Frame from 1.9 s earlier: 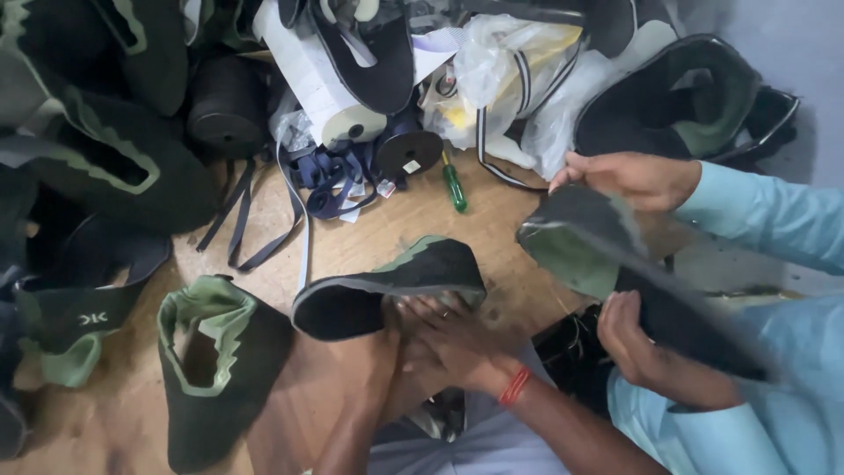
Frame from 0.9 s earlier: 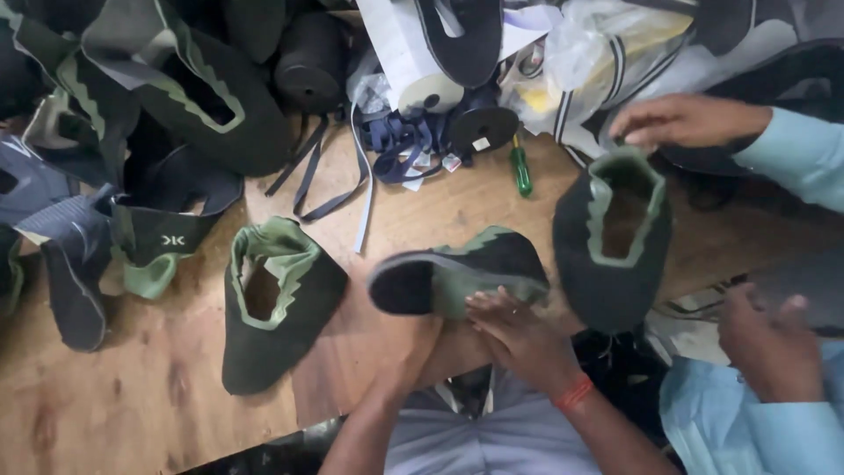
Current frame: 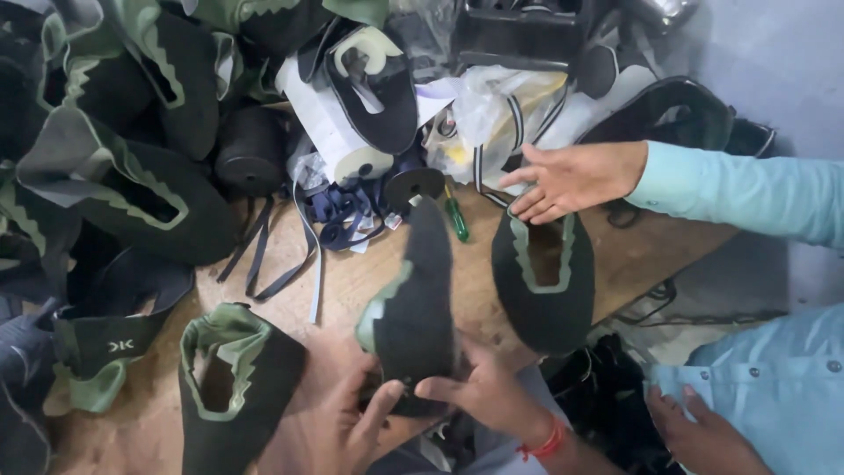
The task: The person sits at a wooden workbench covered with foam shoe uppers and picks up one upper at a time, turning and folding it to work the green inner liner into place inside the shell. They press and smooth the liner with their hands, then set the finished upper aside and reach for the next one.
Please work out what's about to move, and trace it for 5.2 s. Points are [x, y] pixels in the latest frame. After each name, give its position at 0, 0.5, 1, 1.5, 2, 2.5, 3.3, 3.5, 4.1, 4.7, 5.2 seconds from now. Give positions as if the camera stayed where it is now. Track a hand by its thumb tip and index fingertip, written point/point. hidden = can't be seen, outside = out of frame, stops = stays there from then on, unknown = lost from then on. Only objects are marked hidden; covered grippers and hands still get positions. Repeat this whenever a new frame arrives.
black shoe upper with green liner: [411, 310] [436, 332] [434, 293] [442, 306] [407, 257] [412, 244] [405, 248] [407, 249] [481, 292] stops
left hand: [395, 388]/[391, 352] [441, 399]/[419, 379] [478, 414]/[462, 386] [442, 420]/[420, 358] [358, 289]/[386, 271] [354, 266]/[388, 249] [346, 271]/[379, 254] [344, 271]/[377, 253] [434, 272]/[443, 273] [390, 323]/[397, 318] [393, 330]/[393, 323]
right hand: [423, 383]/[418, 351] [454, 348]/[445, 328] [508, 294]/[480, 295] [537, 252]/[514, 298] [541, 293]/[517, 286] [495, 376]/[485, 334] [462, 366]/[482, 293] [465, 372]/[473, 300] [495, 387]/[500, 375] [436, 332]/[439, 328] [433, 341]/[437, 334]

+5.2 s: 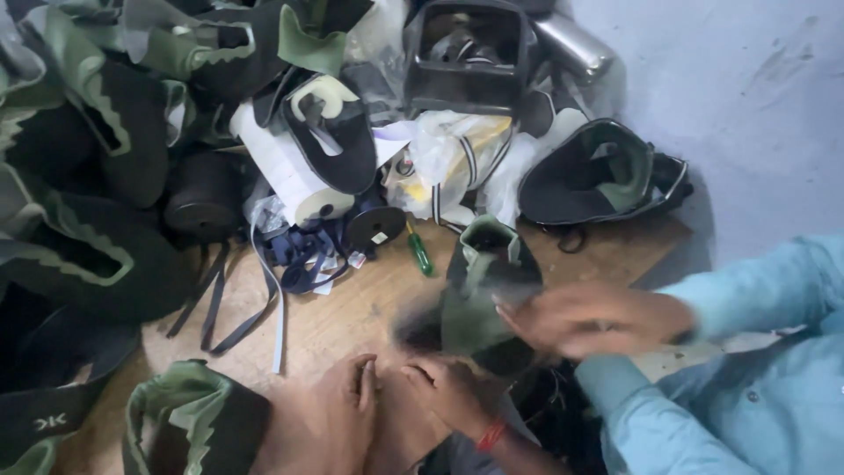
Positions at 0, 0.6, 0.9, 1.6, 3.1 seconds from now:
left hand: [367, 368]/[366, 361] [370, 372]/[373, 364] [370, 372]/[372, 363] [371, 372]/[373, 363] [319, 359]/[315, 353]
right hand: [408, 375]/[411, 367] [403, 380]/[405, 376] [453, 363]/[438, 339] [493, 357]/[472, 347] [539, 375]/[522, 355]

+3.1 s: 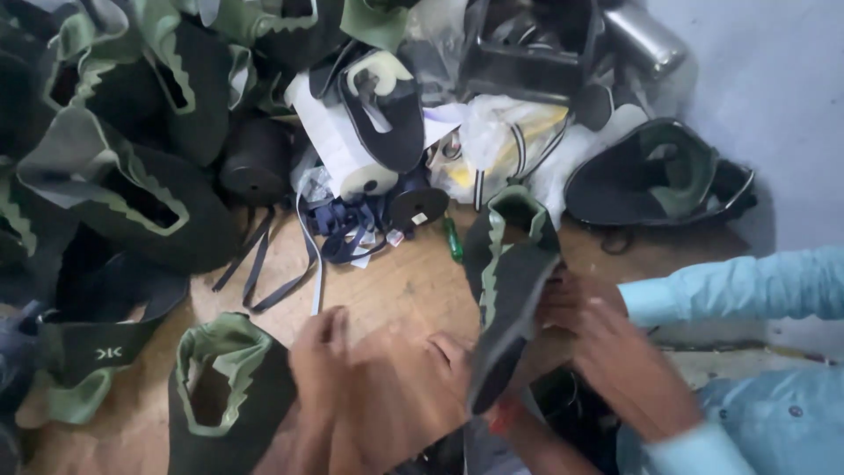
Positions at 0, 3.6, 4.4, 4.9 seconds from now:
black shoe upper with green liner: [231, 393] [413, 322] [416, 301] [452, 278]
left hand: [351, 324]/[347, 317] [446, 354]/[422, 357] [416, 360]/[375, 282] [396, 307]/[408, 268]
right hand: [567, 373]/[551, 350] [509, 318]/[507, 296] [465, 294]/[451, 254] [430, 325]/[425, 303]

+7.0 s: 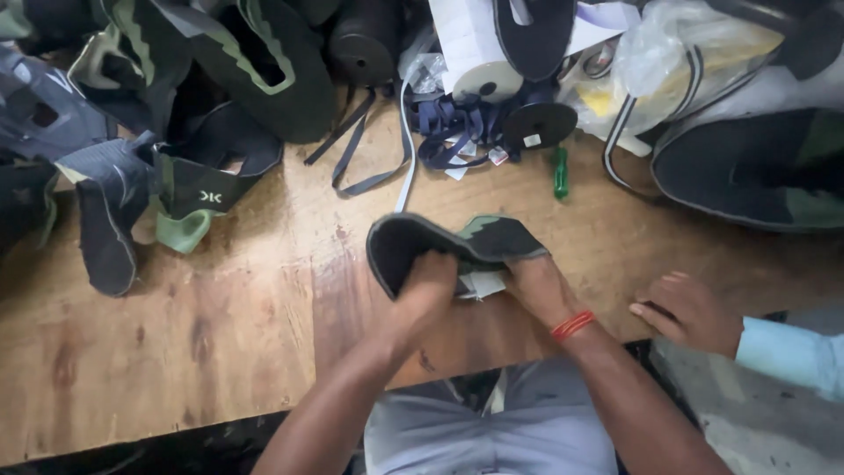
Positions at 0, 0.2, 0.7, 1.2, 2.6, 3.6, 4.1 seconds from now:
black shoe upper with green liner: [455, 251] [457, 257] [477, 230] [475, 247] [515, 236] [520, 239] [516, 254]
left hand: [453, 267]/[459, 257] [452, 273]/[458, 260] [470, 245]/[475, 228] [461, 276]/[464, 270] [475, 277]/[479, 267] [440, 335]/[444, 321] [494, 279]/[497, 265]
right hand: [504, 272]/[494, 249] [499, 273]/[488, 250] [512, 257]/[501, 235] [518, 277]/[509, 259] [549, 271]/[540, 252] [546, 273]/[533, 257] [536, 303]/[522, 264]

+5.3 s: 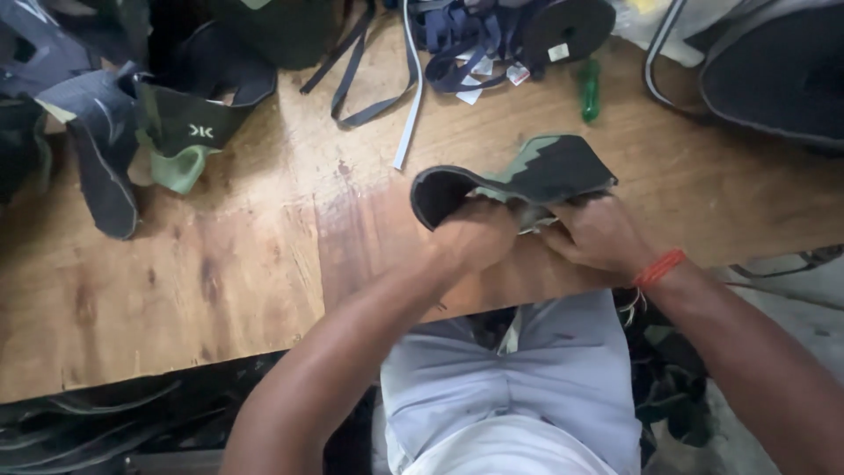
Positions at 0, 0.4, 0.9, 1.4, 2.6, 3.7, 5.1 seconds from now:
black shoe upper with green liner: [514, 185] [512, 185] [512, 182] [509, 178] [526, 162] [512, 148] [575, 167]
left hand: [504, 225]/[514, 211] [501, 225]/[504, 219] [500, 234]/[509, 212] [503, 220]/[502, 179] [528, 240]/[533, 213] [527, 213]/[527, 160] [509, 175]/[509, 159]
right hand: [544, 229]/[536, 196] [541, 218]/[539, 189] [547, 224]/[539, 204] [535, 238]/[529, 202] [522, 199]/[515, 182] [575, 157]/[569, 123] [553, 177]/[538, 145]

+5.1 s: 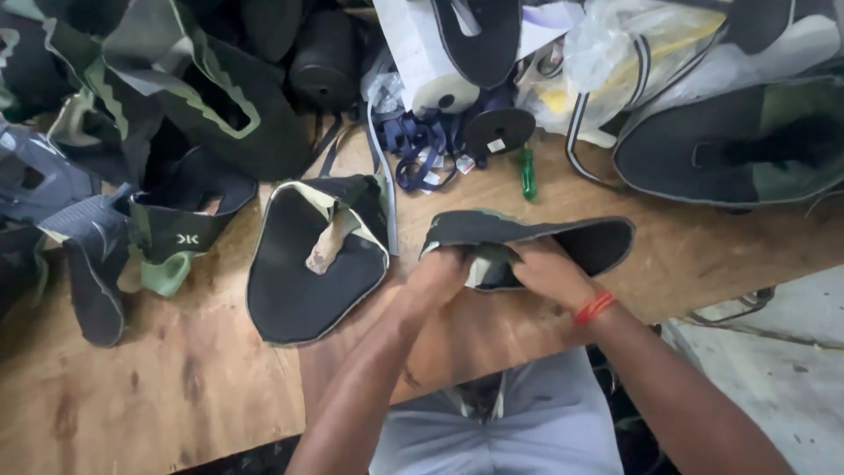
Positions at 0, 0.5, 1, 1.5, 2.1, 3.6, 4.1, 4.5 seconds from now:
black shoe upper with green liner: [525, 244] [521, 250] [520, 250] [520, 248] [535, 254] [534, 257] [543, 249] [520, 261]
left hand: [471, 256]/[470, 242] [467, 249]/[480, 230] [463, 258]/[461, 257] [474, 275]/[476, 262] [481, 277]/[477, 266] [467, 315]/[470, 297] [481, 283]/[494, 242] [457, 288]/[455, 285]
right hand: [506, 255]/[489, 230] [471, 261]/[480, 223] [485, 256]/[496, 221] [501, 249]/[501, 223] [515, 274]/[497, 249] [514, 270]/[502, 241] [508, 284]/[498, 267] [518, 279]/[511, 260]

